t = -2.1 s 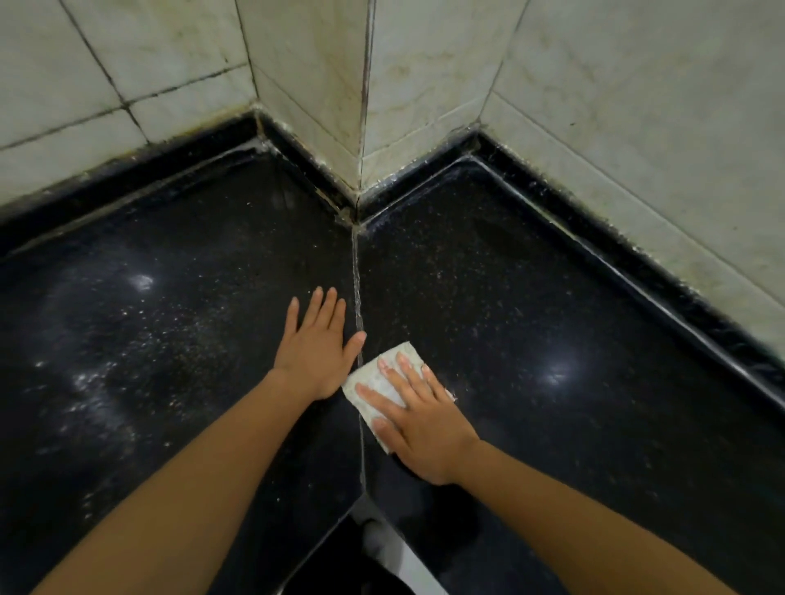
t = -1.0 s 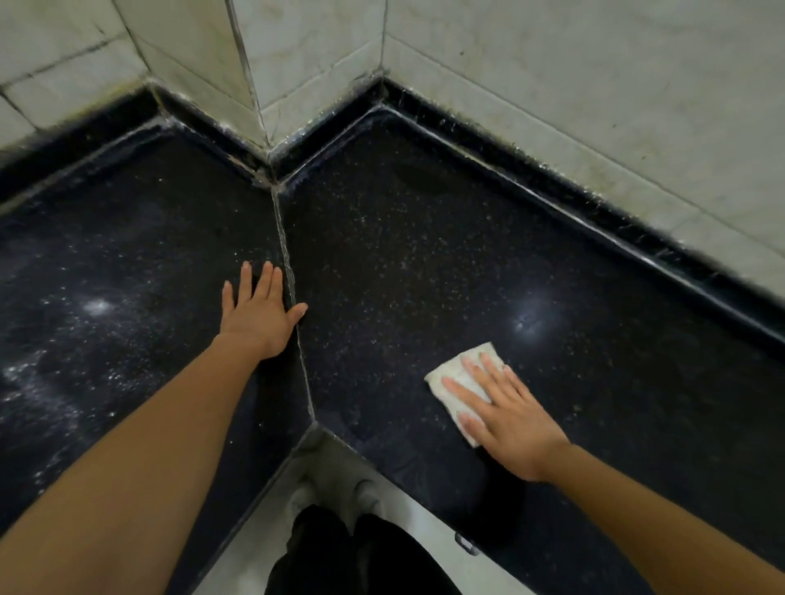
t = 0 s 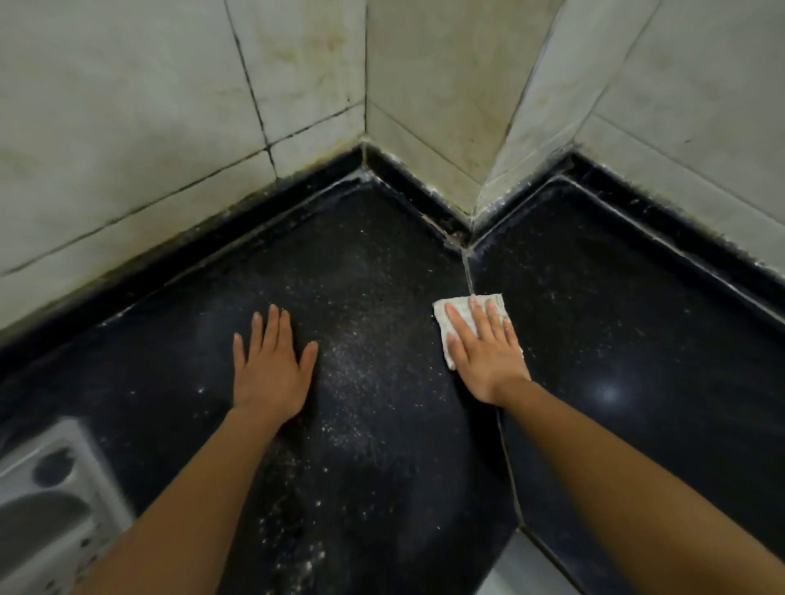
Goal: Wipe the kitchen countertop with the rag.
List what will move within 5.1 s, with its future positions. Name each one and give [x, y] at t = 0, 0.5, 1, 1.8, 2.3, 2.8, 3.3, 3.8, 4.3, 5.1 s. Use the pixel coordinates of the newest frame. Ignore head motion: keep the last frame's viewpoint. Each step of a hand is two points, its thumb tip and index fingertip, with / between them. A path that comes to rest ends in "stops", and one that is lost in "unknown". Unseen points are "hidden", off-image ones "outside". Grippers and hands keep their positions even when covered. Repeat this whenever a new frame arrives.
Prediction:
white rag: [471, 325] [431, 335] [431, 279] [396, 356] [372, 213] [347, 275] [372, 236] [325, 228] [358, 240] [240, 300]
left hand: [312, 339]/[278, 307] [270, 325]/[248, 303] [265, 323]/[247, 305] [262, 322]/[245, 303] [258, 320]/[244, 302] [256, 318]/[243, 301] [261, 316]/[241, 300] [256, 318]/[242, 298] [172, 380]/[136, 361] [146, 429]/[81, 429]
right hand: [454, 333]/[453, 300] [411, 351]/[409, 317] [419, 291]/[412, 262] [397, 383]/[368, 359] [359, 226]/[352, 204] [338, 294]/[320, 270] [365, 250]/[353, 230] [306, 243]/[297, 220] [350, 253]/[338, 234] [225, 324]/[207, 296]

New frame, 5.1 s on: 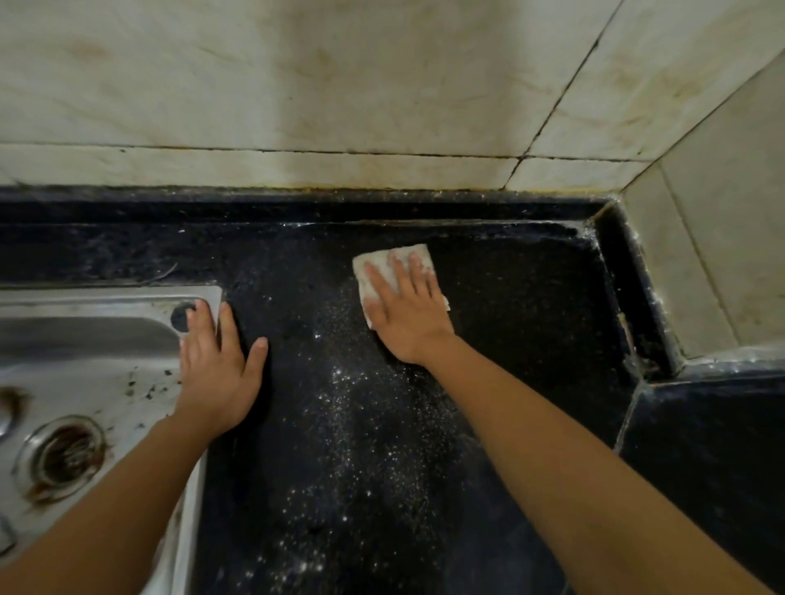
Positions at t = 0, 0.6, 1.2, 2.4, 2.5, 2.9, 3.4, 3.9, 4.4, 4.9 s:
white rag: [396, 281] [550, 257] [331, 254] [420, 301] [366, 295] [281, 326] [497, 366] [336, 346] [261, 370] [273, 279]
left hand: [261, 338]/[221, 302] [260, 338]/[220, 302] [262, 335]/[222, 298] [250, 341]/[217, 300] [246, 342]/[216, 300] [222, 366]/[199, 324] [213, 404]/[192, 363] [208, 399]/[195, 358] [201, 401]/[195, 357] [197, 406]/[188, 357]
right hand: [371, 294]/[372, 257] [523, 250]/[550, 238] [299, 263]/[316, 226] [388, 304]/[404, 270] [334, 301]/[344, 266] [264, 351]/[252, 314] [467, 372]/[482, 337] [299, 354]/[315, 314] [238, 395]/[223, 356] [242, 296]/[248, 260]

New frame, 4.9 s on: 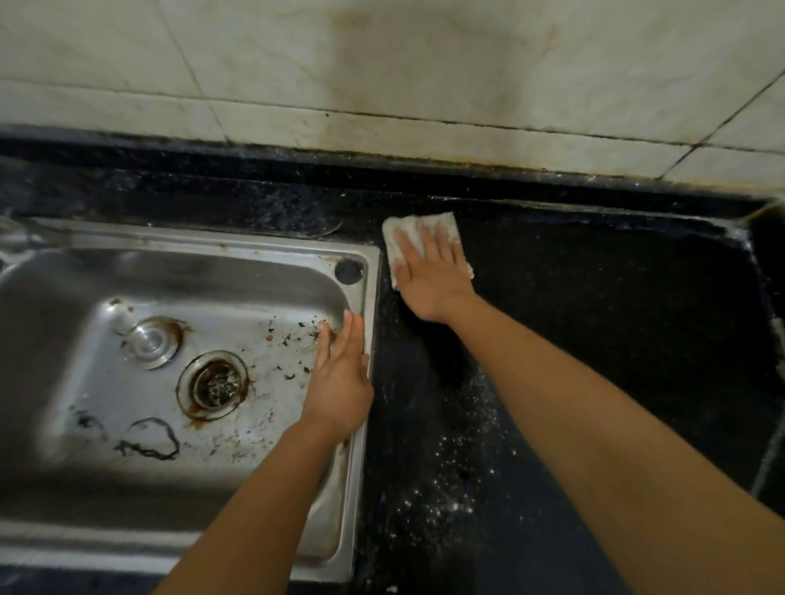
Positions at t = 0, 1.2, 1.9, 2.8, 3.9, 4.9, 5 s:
white rag: [424, 247] [645, 475] [656, 487] [557, 527] [538, 454] [499, 426] [507, 381]
left hand: [359, 350]/[353, 306] [364, 383]/[351, 342] [360, 438]/[347, 397] stops
right hand: [398, 258]/[401, 227] [611, 477]/[618, 432] [632, 491]/[636, 445] [546, 560]/[528, 498] [528, 482]/[518, 429] [493, 455]/[478, 405] [499, 405]/[488, 357]

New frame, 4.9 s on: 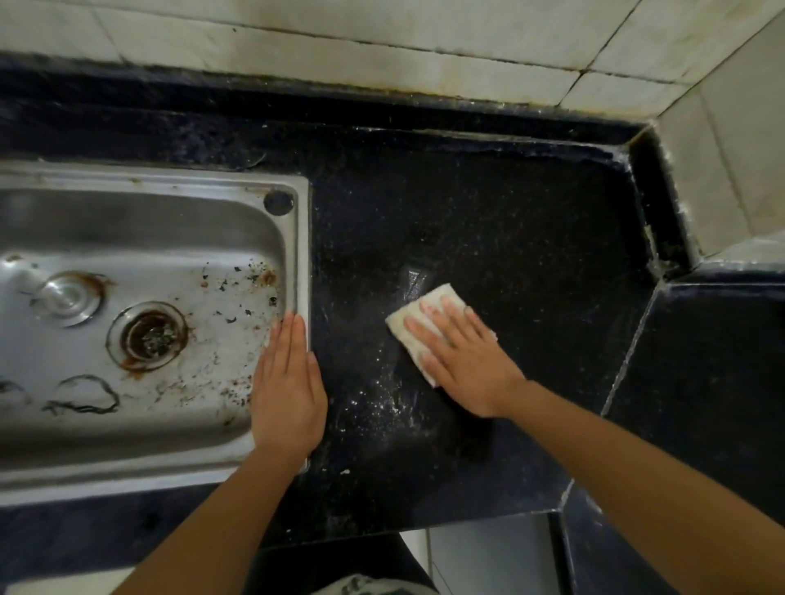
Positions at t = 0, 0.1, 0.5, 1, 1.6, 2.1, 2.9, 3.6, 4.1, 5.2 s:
white rag: [430, 328] [436, 290] [417, 277] [428, 308] [391, 255] [450, 370] [470, 429] [350, 479] [361, 319] [461, 482]
left hand: [308, 356]/[293, 318] [309, 355]/[292, 318] [308, 354]/[296, 317] [308, 353]/[295, 318] [311, 353]/[298, 317] [307, 353]/[294, 320] [295, 419]/[296, 373] [281, 451]/[290, 398] [279, 454]/[290, 409] [280, 449]/[290, 395]
right hand: [426, 351]/[412, 314] [429, 310]/[419, 271] [395, 293]/[397, 258] [421, 338]/[412, 294] [377, 277]/[367, 241] [438, 395]/[427, 352] [435, 427]/[460, 391] [325, 510]/[329, 446] [332, 329]/[340, 291] [436, 487]/[463, 442]

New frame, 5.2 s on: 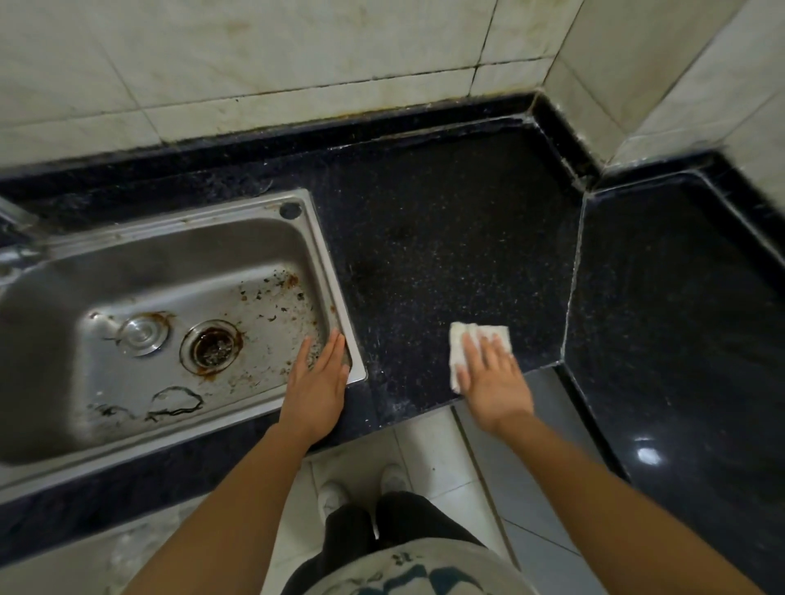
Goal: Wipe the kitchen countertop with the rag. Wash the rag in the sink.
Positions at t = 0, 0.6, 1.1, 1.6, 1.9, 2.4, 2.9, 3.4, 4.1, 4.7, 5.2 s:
white rag: [480, 352] [390, 392] [522, 343] [472, 353] [496, 361] [286, 440] [187, 308] [139, 259] [125, 278] [112, 286] [117, 287]
chrome faucet handle: [31, 253] [31, 253] [31, 253] [31, 253] [31, 253] [31, 253] [31, 253] [31, 253] [13, 248] outside outside
left hand: [343, 364]/[338, 334] [343, 361]/[338, 334] [344, 361]/[339, 330] [343, 362]/[337, 333] [331, 377]/[331, 346] [213, 417]/[222, 385] [116, 347]/[124, 326] [40, 271]/[26, 255] [29, 271]/[20, 230] [27, 283]/[2, 234] [117, 294]/[126, 294]
right hand: [463, 359]/[473, 327] [363, 412]/[375, 390] [501, 344]/[519, 325] [462, 366]/[462, 337] [473, 373]/[497, 340] [279, 491]/[275, 447] [189, 303]/[179, 294] [136, 256]/[129, 245] [116, 268]/[120, 261] [110, 276]/[112, 268] [115, 275]/[113, 266]

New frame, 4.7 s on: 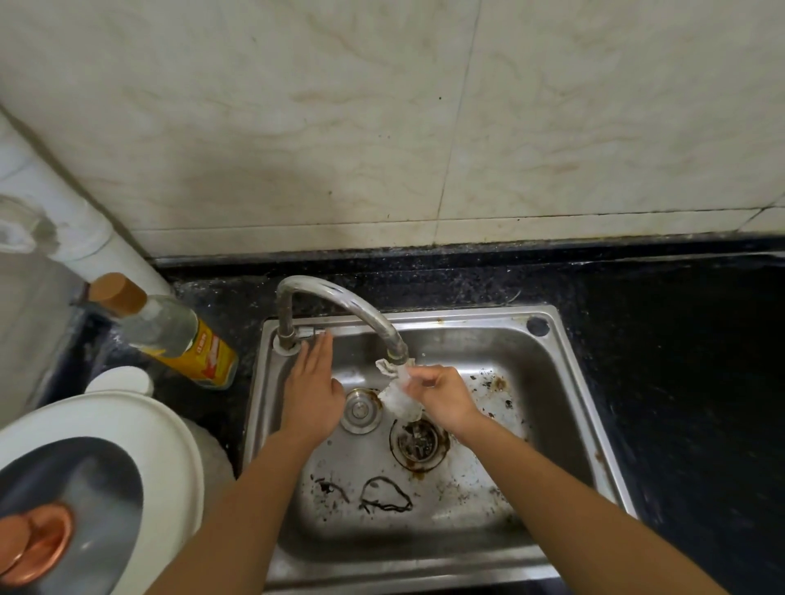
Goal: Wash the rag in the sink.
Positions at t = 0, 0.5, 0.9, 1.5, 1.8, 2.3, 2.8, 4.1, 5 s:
white rag: [400, 390] [407, 394] [395, 406] [414, 395] [405, 397] [401, 389] [411, 391] [386, 396] [412, 385]
left hand: [333, 374]/[325, 325] [409, 403]/[409, 400] [386, 396]/[394, 389] [387, 411]/[395, 398] [372, 391]/[394, 397] [391, 397]/[371, 360] [402, 367]/[398, 375] [372, 369]/[375, 372] [400, 384]/[394, 378]
right hand: [402, 382]/[397, 370] [409, 384]/[404, 371] [425, 383]/[417, 381] [411, 378]/[408, 381] [409, 380]/[401, 379] [406, 392]/[405, 373] [416, 399]/[413, 375] [400, 350]/[388, 369] [427, 367]/[423, 375]

